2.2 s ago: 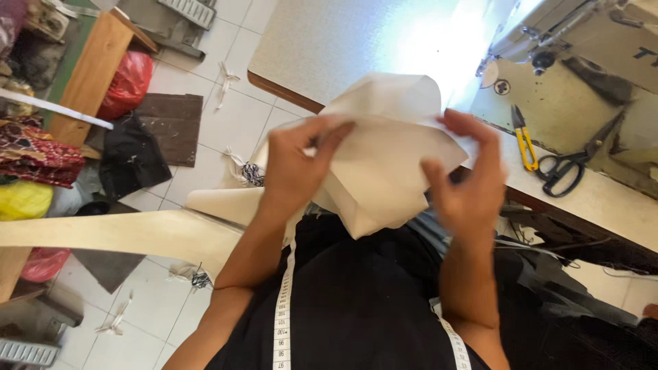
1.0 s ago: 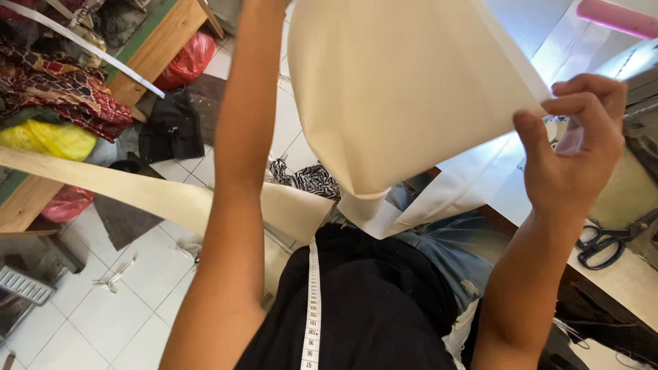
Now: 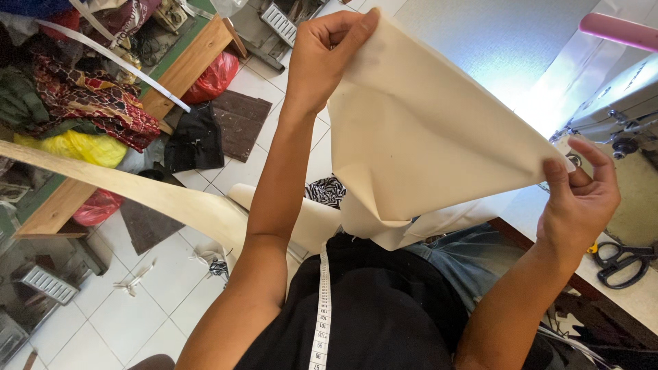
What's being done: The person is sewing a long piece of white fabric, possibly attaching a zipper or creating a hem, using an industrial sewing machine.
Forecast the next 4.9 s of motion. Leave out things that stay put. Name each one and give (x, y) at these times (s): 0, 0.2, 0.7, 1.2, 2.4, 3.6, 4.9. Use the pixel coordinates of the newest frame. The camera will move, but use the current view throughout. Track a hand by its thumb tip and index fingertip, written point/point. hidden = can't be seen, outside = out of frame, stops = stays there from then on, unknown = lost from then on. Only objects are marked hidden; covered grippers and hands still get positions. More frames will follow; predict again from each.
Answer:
white fabric piece: (427, 134) (426, 134) (425, 139) (424, 146) (437, 175) (438, 146) (436, 143)
yellow thread snips: (593, 248) (593, 248) (593, 248) (593, 248) (593, 248) (591, 208) (557, 190)
left hand: (374, 15)/(382, 33) (373, 23)/(384, 30) (371, 23)/(376, 27) (375, 25)/(377, 34) (564, 182)/(542, 176) (563, 182)/(542, 180) (555, 180)/(540, 175)
right hand: (549, 156)/(576, 142) (551, 157)/(568, 147) (556, 163)/(565, 164) (550, 165)/(550, 170) (549, 187)/(553, 189) (579, 201)/(614, 193) (555, 191)/(539, 203)

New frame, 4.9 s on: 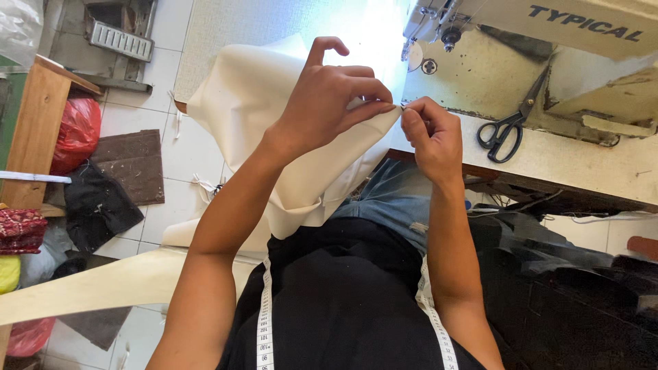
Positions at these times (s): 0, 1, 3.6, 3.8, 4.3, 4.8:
white fabric piece: (278, 118) (318, 146) (329, 116) (331, 112) (341, 110) (337, 105)
yellow thread snips: (408, 109) (478, 92) stops
left hand: (395, 104)/(384, 105) (331, 113)/(322, 78) (394, 53)/(411, 33) (394, 59)/(419, 31) unknown
right hand: (407, 111)/(404, 126) (407, 114)/(409, 105) (369, 173)/(373, 163) (374, 178)/(374, 179) (373, 149)/(374, 156) (377, 155)/(370, 159)

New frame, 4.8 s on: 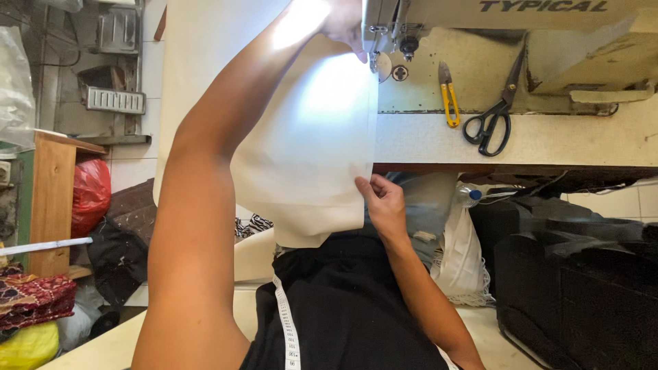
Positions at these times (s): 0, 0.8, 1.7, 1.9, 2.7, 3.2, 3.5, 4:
white fabric piece: (308, 134) (297, 139) (296, 147) (299, 148) (295, 145) (297, 150) (295, 146) (295, 144)
left hand: (365, 62)/(381, 30) (352, 77)/(366, 49) (351, 81)/(355, 58) (352, 81)/(355, 58) (351, 81)/(352, 60) (352, 81)/(356, 56) (353, 80)/(354, 54) (354, 69)/(352, 52)
right hand: (356, 177)/(351, 181) (349, 191)/(353, 191) (365, 91)/(373, 58) (359, 132)/(370, 91) (387, 65)/(402, 52) (350, 122)/(362, 76) (356, 98)/(377, 58) (339, 113)/(364, 108)

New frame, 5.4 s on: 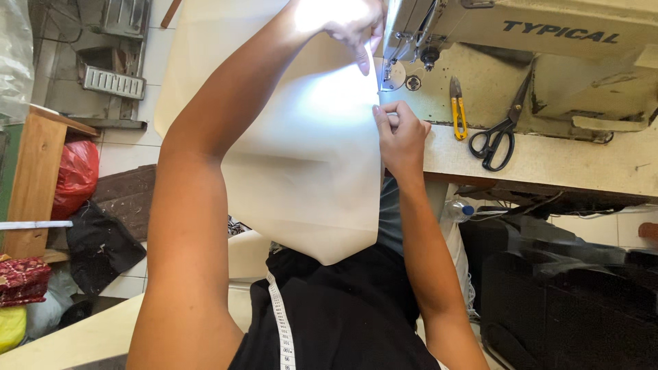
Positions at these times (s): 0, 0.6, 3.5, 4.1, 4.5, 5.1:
left hand: (367, 79)/(362, 53) (363, 80)/(362, 61) (337, 62)/(350, 45) (362, 115)/(378, 89) (362, 110)/(377, 83) (364, 110)/(375, 80)
right hand: (374, 108)/(377, 120) (380, 122)/(366, 110) (391, 101)/(386, 96) (392, 100)/(388, 96) stops

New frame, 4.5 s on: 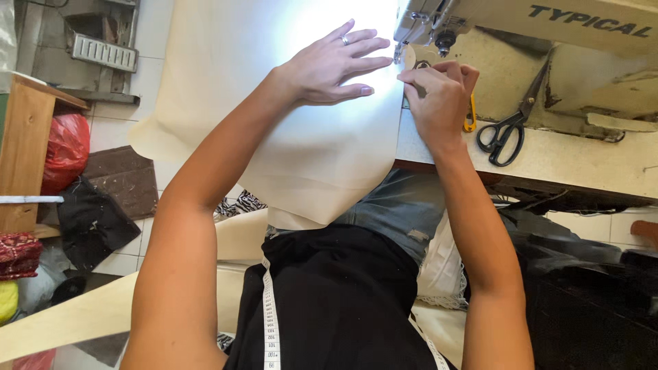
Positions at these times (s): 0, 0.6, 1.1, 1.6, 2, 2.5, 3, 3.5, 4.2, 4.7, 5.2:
white fabric piece: (303, 118) (301, 122) (304, 117) (304, 115) (303, 112) (302, 118) (299, 116) (298, 116) (292, 42) (296, 101) (295, 123)
left hand: (372, 91)/(389, 62) (374, 91)/(387, 59) (374, 92)/(387, 60) (374, 92)/(387, 60) (373, 92)/(386, 60) (372, 93)/(385, 59) (372, 94)/(386, 60) (371, 90)/(386, 55) (382, 91)/(400, 53) (383, 92)/(394, 61) (356, 237)/(354, 230)
right hand: (403, 79)/(400, 74) (404, 77)/(400, 72) (401, 76)/(400, 71) (402, 76)/(399, 70) (508, 82)/(515, 66) (596, 117)/(597, 105) (594, 118)/(591, 108) (629, 110)/(632, 105) outside outside (377, 170)/(366, 165)

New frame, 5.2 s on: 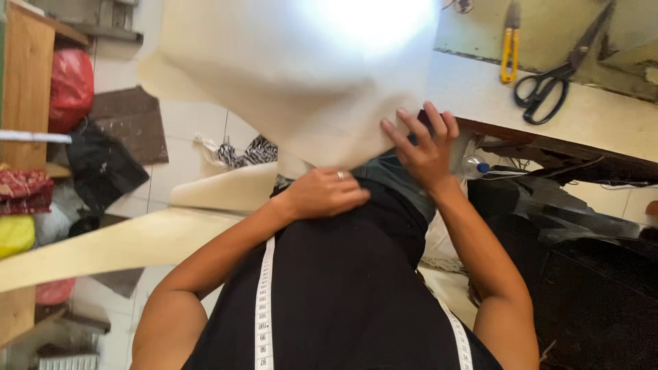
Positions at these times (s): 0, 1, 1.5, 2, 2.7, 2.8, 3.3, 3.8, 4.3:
white fabric piece: (308, 72) (299, 91) (304, 106) (303, 95) (302, 97) (302, 97) (300, 95) (298, 88) (298, 80)
left hand: (366, 200)/(364, 193) (341, 179)/(348, 176) (363, 194)/(365, 212) (321, 183)/(321, 173) (345, 174)/(374, 174) (353, 180)/(379, 179) (369, 187)/(382, 180) (370, 186)/(383, 182) (319, 176)/(354, 104)
right hand: (394, 131)/(382, 124) (378, 134)/(369, 129) (387, 174)/(371, 170) (384, 167)/(370, 164) (399, 188)/(403, 194) (399, 187)/(403, 194) (396, 191)/(396, 198) (417, 101)/(408, 103) (411, 117)/(404, 119)

